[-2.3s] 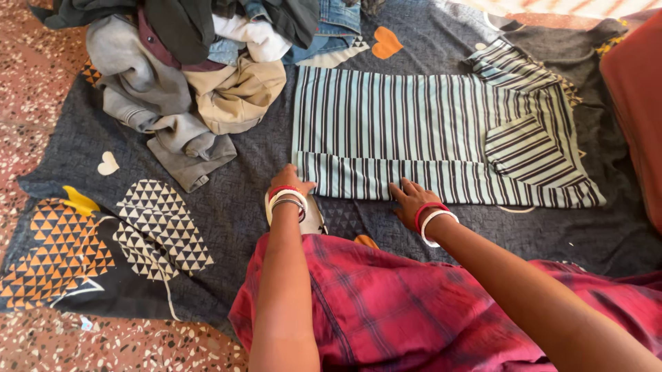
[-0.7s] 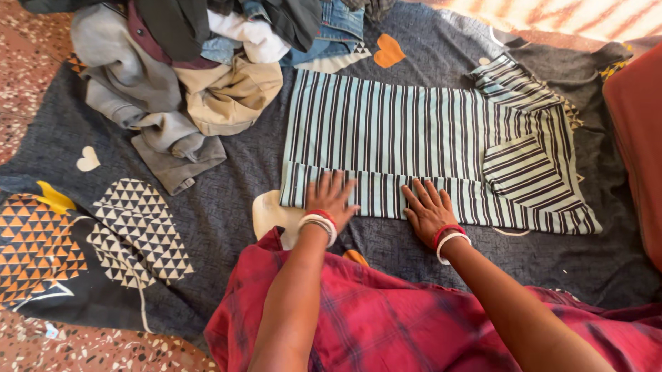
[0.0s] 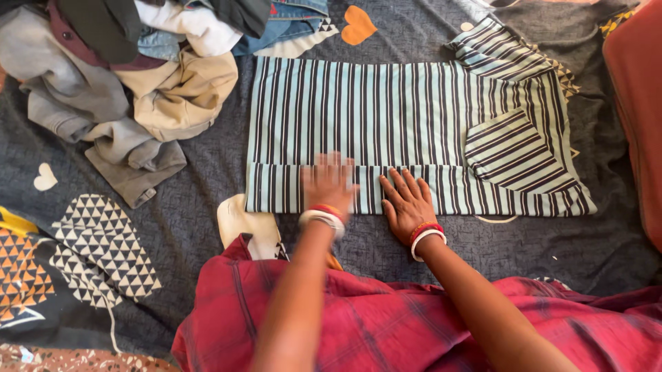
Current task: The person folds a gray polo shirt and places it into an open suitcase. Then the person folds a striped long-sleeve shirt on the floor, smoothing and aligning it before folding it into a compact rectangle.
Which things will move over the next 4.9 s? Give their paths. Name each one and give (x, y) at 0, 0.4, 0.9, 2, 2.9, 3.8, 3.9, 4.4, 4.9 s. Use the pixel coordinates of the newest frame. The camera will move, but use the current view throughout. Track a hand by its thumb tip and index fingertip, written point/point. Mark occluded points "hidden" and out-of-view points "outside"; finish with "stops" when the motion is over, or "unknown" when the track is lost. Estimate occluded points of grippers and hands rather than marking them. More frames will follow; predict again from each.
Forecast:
left hand: (355, 187)/(345, 160) (338, 186)/(331, 161) (342, 167)/(330, 143) (386, 172)/(373, 145) (458, 137)/(448, 109) (459, 113)/(452, 84) (459, 113)/(452, 84) (452, 109)/(441, 74) (448, 106)/(441, 74)
right hand: (388, 203)/(385, 177) (390, 201)/(388, 174) (388, 198)/(389, 170) (507, 169)/(532, 152) (473, 157)/(485, 134) (525, 43)/(535, 40) (524, 38)/(530, 39) (542, 93)/(533, 95) (495, 82)/(496, 70)

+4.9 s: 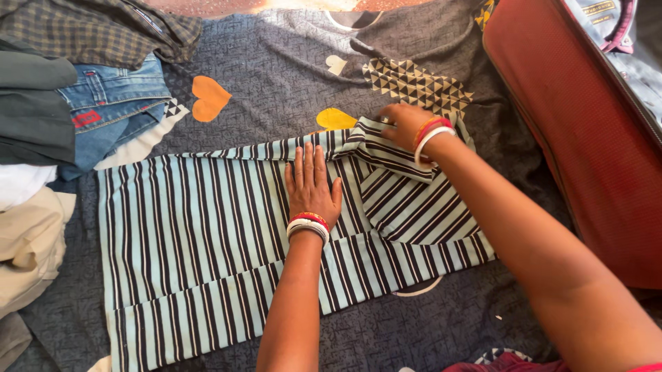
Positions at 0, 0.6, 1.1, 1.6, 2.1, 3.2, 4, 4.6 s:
light blue and black striped shirt: (310, 238) (309, 241) (311, 247) (305, 252) (310, 250) (314, 258) (317, 267) (320, 278)
left hand: (339, 179)/(316, 146) (333, 179)/(317, 145) (262, 188)/(264, 183) (276, 238)/(277, 229) (282, 237)/(278, 222) (357, 206)/(339, 172) (341, 229)/(321, 195) (261, 276)/(247, 249)
right hand: (385, 131)/(383, 116) (396, 152)/(393, 133) (465, 145)/(455, 135) (450, 237)/(436, 217) (410, 251)/(414, 233) (464, 134)/(473, 130) (363, 203)/(372, 171) (287, 263)/(297, 224)

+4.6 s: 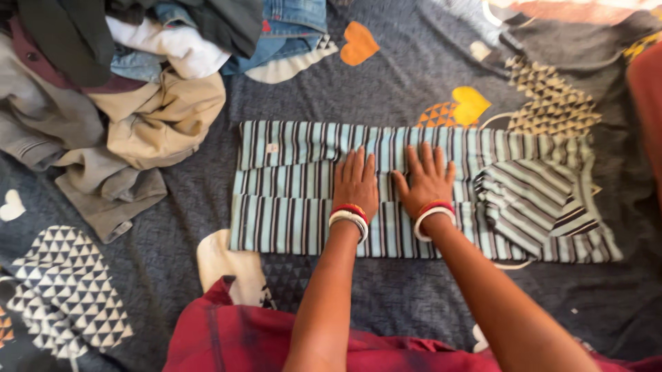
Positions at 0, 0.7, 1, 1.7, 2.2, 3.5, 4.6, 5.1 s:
light blue and black striped shirt: (419, 192) (413, 193) (410, 193) (414, 190) (414, 191) (397, 192) (390, 189) (398, 189)
left hand: (372, 175)/(368, 150) (244, 161)/(249, 157) (265, 133)/(266, 120) (249, 118)/(244, 118) (328, 131)/(321, 108) (390, 161)/(386, 129) (404, 163)/(382, 129) (408, 167)/(386, 125)
right hand: (395, 173)/(412, 146) (401, 172)/(397, 153) (398, 169)/(398, 151) (397, 167)/(398, 148) (395, 168)/(399, 147) (390, 152)/(404, 129) (552, 135)/(560, 130) (493, 162)/(513, 139)

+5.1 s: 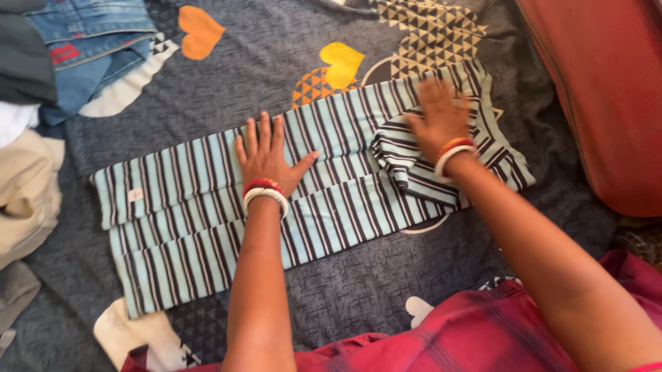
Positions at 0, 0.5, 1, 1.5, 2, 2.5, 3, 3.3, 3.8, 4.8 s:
light blue and black striped shirt: (316, 181) (311, 189) (315, 185) (315, 183) (316, 194) (316, 178) (311, 181) (317, 194) (334, 212) (318, 230)
left hand: (315, 155)/(276, 116) (343, 178)/(332, 151) (371, 179)/(364, 150) (395, 182)/(394, 157) (380, 185)/(386, 178) (413, 153)/(413, 124) (403, 178)/(393, 144) (381, 216)/(372, 181) (234, 272)/(214, 243) (153, 267)/(145, 257)
right hand: (406, 117)/(421, 83) (396, 194)/(393, 168) (414, 150)/(413, 147) (406, 191)/(412, 170) (439, 194)/(437, 189) (423, 131)/(425, 106) (434, 138)/(452, 106) (400, 201)/(405, 167) (336, 261)/(332, 225) (234, 259)/(237, 235)

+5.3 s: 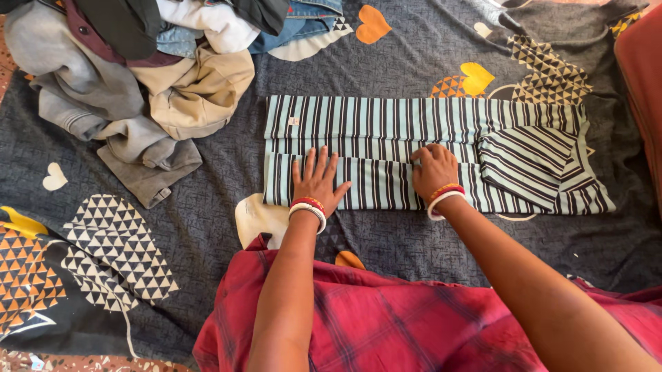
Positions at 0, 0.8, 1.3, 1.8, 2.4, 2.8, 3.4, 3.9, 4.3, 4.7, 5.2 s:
light blue and black striped shirt: (432, 155) (432, 157) (427, 151) (429, 147) (481, 154) (478, 156) (471, 150) stops
left hand: (349, 182)/(335, 152) (298, 167)/(276, 145) (285, 164)/(268, 161) (287, 164)/(270, 161) (399, 147)/(390, 143) (387, 150)/(374, 129) (393, 166)/(377, 136) (397, 166)/(379, 137) (398, 171)/(380, 139) (399, 172)/(382, 139) (392, 172)/(378, 140)
right hand: (418, 167)/(416, 159) (374, 166)/(386, 138) (283, 142)/(265, 131) (287, 123)/(281, 121) (415, 113)/(406, 104) (448, 140)/(446, 133) (422, 147)/(429, 152) (419, 155)/(429, 158) (410, 135)/(426, 134) (423, 124)/(432, 120) (385, 149)/(398, 128)

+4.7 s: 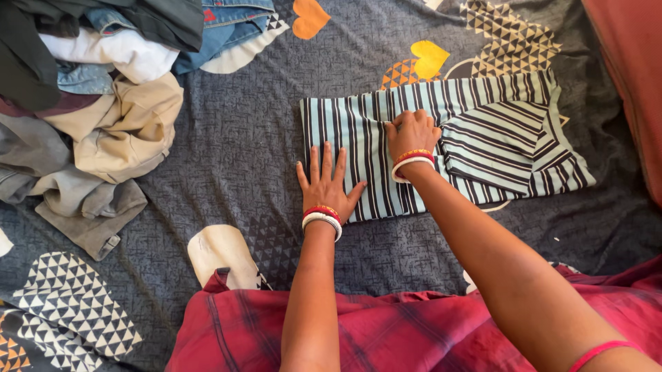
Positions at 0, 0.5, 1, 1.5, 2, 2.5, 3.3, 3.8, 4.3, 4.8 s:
left hand: (365, 184)/(342, 149) (359, 185)/(338, 151) (343, 148)/(325, 121) (352, 152)/(332, 126) (351, 149)/(333, 123) (356, 151)/(328, 121) (353, 153)/(330, 124) (346, 148)/(328, 121) (343, 151)/(321, 128) (317, 163)/(297, 155)
right hand: (386, 125)/(397, 119) (347, 161)/(359, 134) (373, 159)/(388, 130) (371, 157)/(389, 129) (394, 105)/(383, 94) (374, 97)/(369, 87) (349, 131)/(364, 102) (368, 127)/(395, 103) (368, 162)/(384, 132) (420, 166)/(421, 147)

